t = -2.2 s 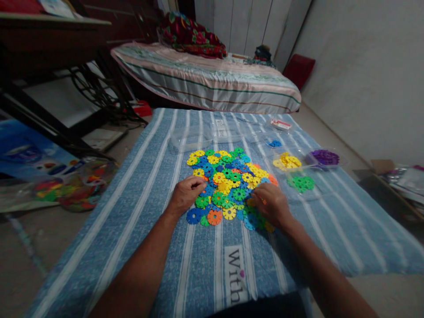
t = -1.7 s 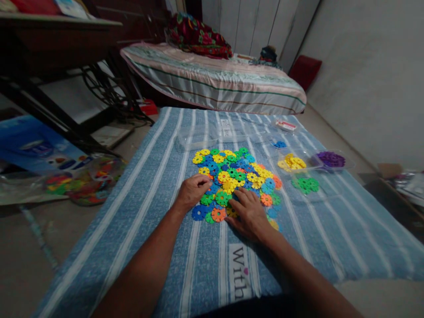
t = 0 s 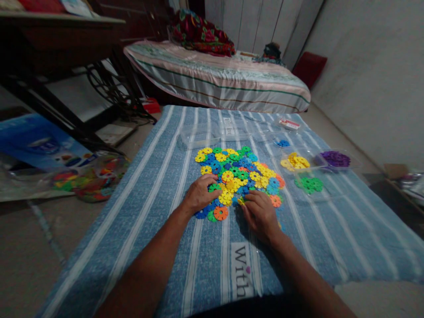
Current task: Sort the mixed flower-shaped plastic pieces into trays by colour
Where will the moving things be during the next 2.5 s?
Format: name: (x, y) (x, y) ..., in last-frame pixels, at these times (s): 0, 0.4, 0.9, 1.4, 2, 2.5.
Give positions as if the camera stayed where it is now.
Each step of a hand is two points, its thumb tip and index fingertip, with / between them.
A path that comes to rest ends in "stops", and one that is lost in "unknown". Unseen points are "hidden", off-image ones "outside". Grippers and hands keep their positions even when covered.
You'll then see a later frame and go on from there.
yellow flower piece: (241, 202) (260, 184) hidden hidden hidden hidden
yellow flower piece: hidden hidden hidden (227, 198) (232, 201) (303, 162)
left hand: (220, 191)/(217, 189) (217, 187)/(216, 188) (216, 185)/(216, 185) stops
right hand: (245, 205)/(241, 208) (265, 187)/(264, 190) (246, 194)/(243, 191) (225, 207)/(227, 199) (237, 204)/(233, 207) (295, 160)/(293, 160)

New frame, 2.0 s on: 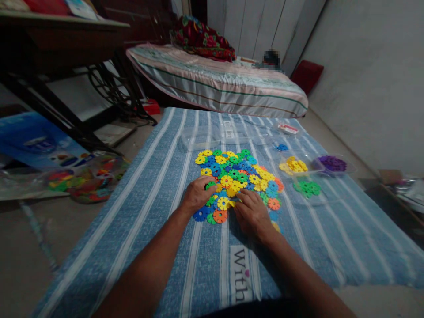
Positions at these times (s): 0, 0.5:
yellow flower piece: (231, 204) (302, 166)
right hand: (236, 207)/(233, 209) (294, 164)/(292, 164)

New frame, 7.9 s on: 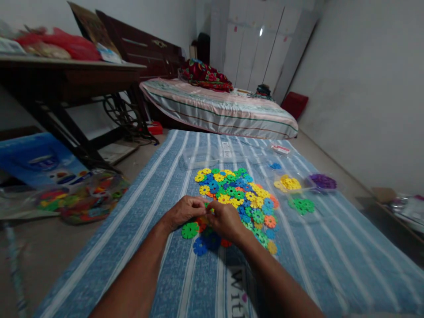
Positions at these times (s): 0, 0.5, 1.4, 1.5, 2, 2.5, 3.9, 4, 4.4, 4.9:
yellow flower piece: (227, 224) (227, 224) (227, 224) (227, 224) (225, 219) (274, 180) hidden hidden hidden hidden
yellow flower piece: hidden hidden hidden hidden hidden (231, 209) (231, 212) (233, 212) (254, 202) hidden
left hand: (208, 213)/(203, 218) (210, 214)/(205, 218) (210, 213)/(212, 208) stops
right hand: (208, 215)/(206, 210) (211, 218)/(208, 217) (242, 213)/(241, 210) (229, 228)/(230, 221) (226, 222)/(230, 227) (279, 179)/(277, 182) (234, 213)/(237, 211) (234, 216)/(239, 217) (254, 197)/(258, 205) (256, 199)/(255, 198)

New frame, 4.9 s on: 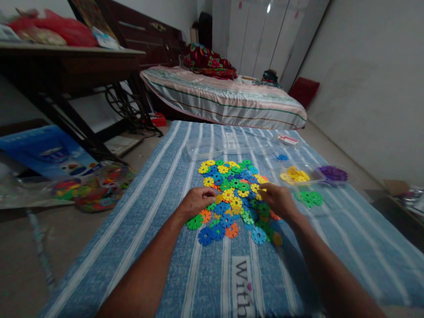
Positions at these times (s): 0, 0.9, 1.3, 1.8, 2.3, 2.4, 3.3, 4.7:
yellow flower piece: (236, 204) (236, 202) (242, 195) hidden hidden hidden hidden hidden
yellow flower piece: (227, 195) (227, 195) (227, 195) (227, 195) (228, 198) (228, 198) (251, 194) hidden
left hand: (216, 201)/(216, 200) (217, 201)/(216, 200) (216, 200)/(217, 199) (217, 200)/(216, 200) (216, 200)/(217, 199) (216, 200)/(216, 200) (216, 200)/(217, 199) (219, 192)/(217, 194)
right hand: (261, 191)/(259, 190) (240, 206)/(236, 198) (247, 198)/(246, 201) (251, 189)/(250, 185) (225, 202)/(230, 196) (226, 203)/(231, 196) (251, 192)/(255, 198) (268, 185)/(268, 187)

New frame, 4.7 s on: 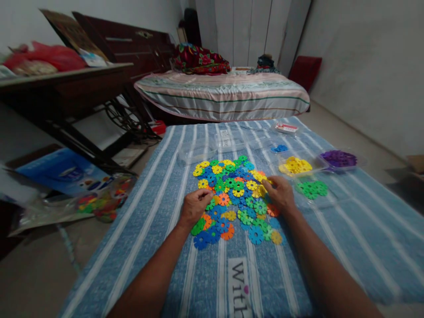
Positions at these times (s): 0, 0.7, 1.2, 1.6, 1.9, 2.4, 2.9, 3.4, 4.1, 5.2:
green flower piece: hidden hidden (215, 209) (215, 209) (215, 207) (282, 184) hidden hidden hidden hidden
green flower piece: hidden hidden hidden hidden hidden hidden hidden (259, 206) (261, 211) (305, 176)
left hand: (212, 195)/(212, 196) (221, 193)/(221, 195) (216, 201)/(215, 202) (215, 206)/(213, 202) (214, 203)/(210, 201) (280, 176)/(278, 173) (264, 194)/(263, 197) (259, 212)/(258, 205) (262, 210)/(259, 210) (298, 177)/(299, 171)

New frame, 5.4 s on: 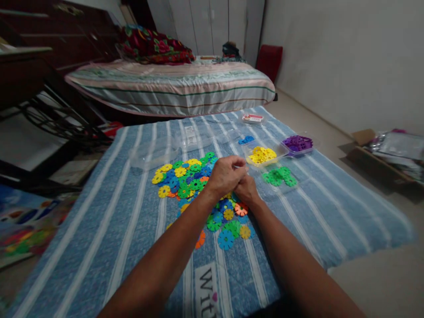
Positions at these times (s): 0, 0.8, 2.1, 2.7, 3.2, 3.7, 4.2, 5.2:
left hand: (247, 170)/(247, 167) (217, 230)/(212, 226) (238, 182)/(240, 182) (231, 229)/(231, 230) (235, 244)/(234, 228) (229, 239)/(227, 234) (237, 230)/(238, 234) (140, 202)/(138, 202)

